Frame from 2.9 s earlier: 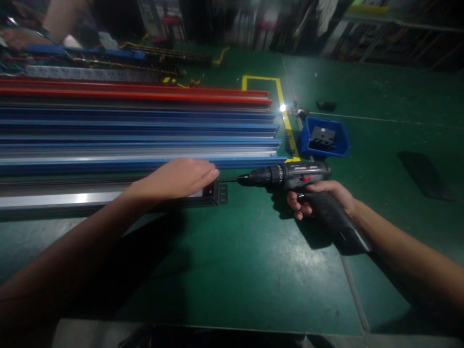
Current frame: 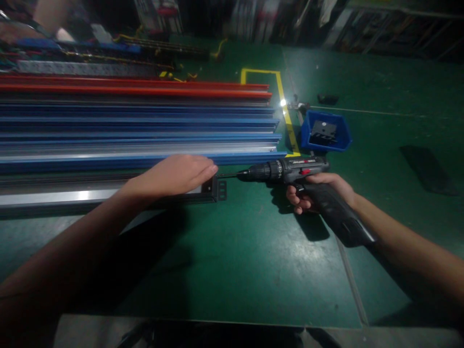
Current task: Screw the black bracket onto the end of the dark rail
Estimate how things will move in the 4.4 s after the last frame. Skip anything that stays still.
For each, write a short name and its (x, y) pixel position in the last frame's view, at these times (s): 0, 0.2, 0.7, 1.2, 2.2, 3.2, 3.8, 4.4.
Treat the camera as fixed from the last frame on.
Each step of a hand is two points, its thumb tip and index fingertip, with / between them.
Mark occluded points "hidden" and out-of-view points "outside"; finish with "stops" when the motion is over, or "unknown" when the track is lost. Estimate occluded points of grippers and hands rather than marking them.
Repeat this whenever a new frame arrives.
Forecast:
right hand: (308, 178)/(292, 191) (309, 177)/(292, 190) (309, 177)/(293, 190) (308, 176)/(292, 190) (308, 177)/(293, 190) (313, 185)/(291, 192) (313, 193)/(294, 194) (312, 192)/(294, 193)

